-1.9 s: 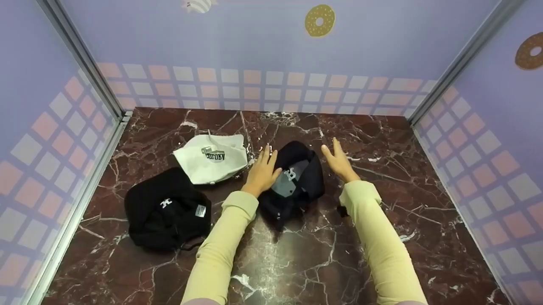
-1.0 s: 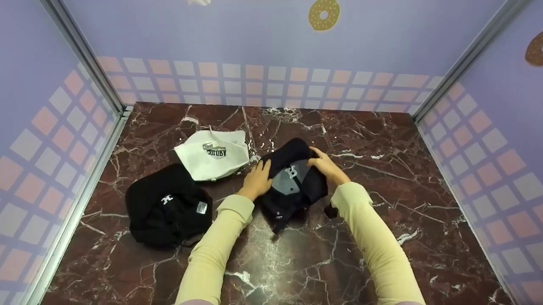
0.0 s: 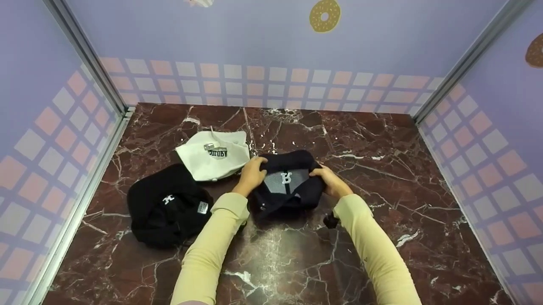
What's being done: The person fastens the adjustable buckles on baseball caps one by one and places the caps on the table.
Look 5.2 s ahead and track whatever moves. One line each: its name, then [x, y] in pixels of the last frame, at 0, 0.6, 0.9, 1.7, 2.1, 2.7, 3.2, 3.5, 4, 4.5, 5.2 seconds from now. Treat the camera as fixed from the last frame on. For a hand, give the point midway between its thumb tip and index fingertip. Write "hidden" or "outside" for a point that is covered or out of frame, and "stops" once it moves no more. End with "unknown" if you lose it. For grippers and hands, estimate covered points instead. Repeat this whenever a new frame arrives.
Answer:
navy baseball cap with white R: [288, 183] [286, 187] [286, 187] [287, 188] [288, 187] [290, 184] [291, 185] [291, 187] [294, 192] stops
left hand: [264, 162] [263, 163] [263, 164] [265, 157] [264, 158] [266, 168] [267, 179] [269, 183] [264, 185] [269, 184] [275, 185]
right hand: [305, 168] [303, 172] [305, 156] [271, 205] [275, 199] [284, 196] [290, 193] [295, 193] [299, 196] [308, 186] [310, 174]

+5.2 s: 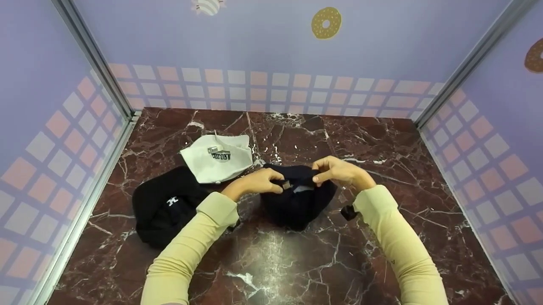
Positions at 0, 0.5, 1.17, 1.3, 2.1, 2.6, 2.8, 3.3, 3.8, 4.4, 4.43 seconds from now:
right hand: [312, 176] [311, 165] [303, 154] [302, 156] [297, 179] [296, 181] stops

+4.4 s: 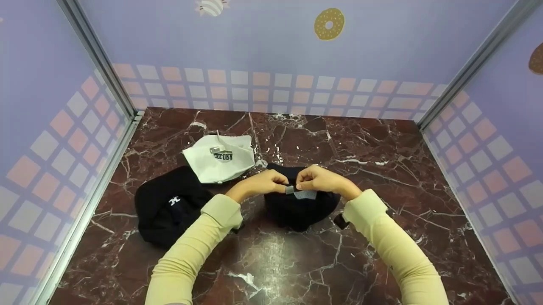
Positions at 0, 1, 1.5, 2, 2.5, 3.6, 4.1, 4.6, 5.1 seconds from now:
left hand: [282, 188] [282, 186] [286, 186] [283, 187] [285, 186] [287, 185] [291, 182] [294, 186] [293, 186]

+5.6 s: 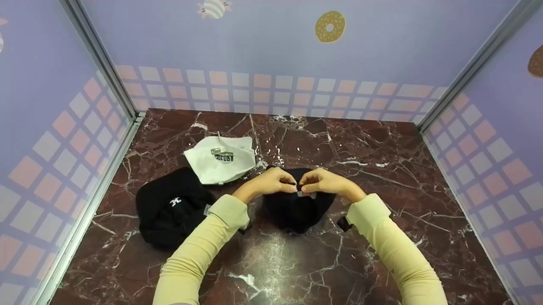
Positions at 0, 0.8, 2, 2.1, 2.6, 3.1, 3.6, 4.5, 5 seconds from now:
navy baseball cap with white R: [298, 200] [298, 201] [300, 203] [300, 200] [293, 192] [287, 178] [285, 185] [290, 197] [291, 197]
left hand: [293, 185] [291, 186] [285, 169] [281, 167] [267, 156] [251, 149] [251, 156] [256, 170] [257, 169]
right hand: [298, 187] [301, 195] [315, 169] [319, 164] [326, 153] [321, 156] [316, 164] [318, 176] [317, 160]

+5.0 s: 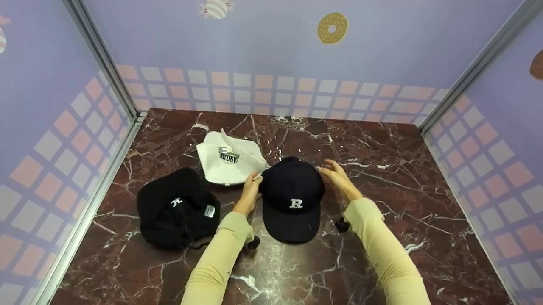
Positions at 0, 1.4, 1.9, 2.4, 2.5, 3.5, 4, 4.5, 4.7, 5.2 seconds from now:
navy baseball cap with white R: [292, 198] [295, 199] [296, 203] [295, 208] [295, 209] [294, 218] stops
left hand: [258, 170] [263, 174] [262, 178] [262, 179] [261, 179] [265, 182] [275, 174] [278, 182] [277, 182] [275, 178]
right hand: [319, 162] [290, 162] [289, 167] [288, 171] [288, 173] [292, 182] [294, 179] [294, 178] [293, 177] [292, 173]

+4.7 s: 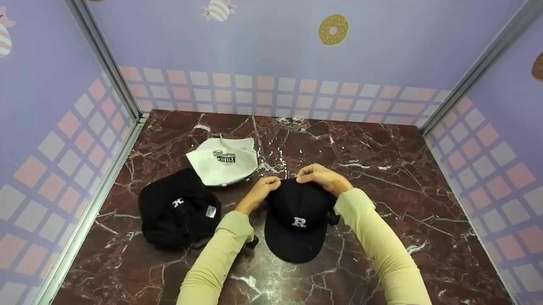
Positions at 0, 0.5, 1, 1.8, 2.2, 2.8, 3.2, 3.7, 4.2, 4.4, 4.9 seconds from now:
left hand: [278, 182] [276, 179] [273, 179] [268, 186] [268, 192] unknown
right hand: [294, 177] [294, 173] [310, 174] [320, 189] [320, 192] [320, 188] [319, 187] [324, 182] [331, 178] [332, 183] [327, 186]

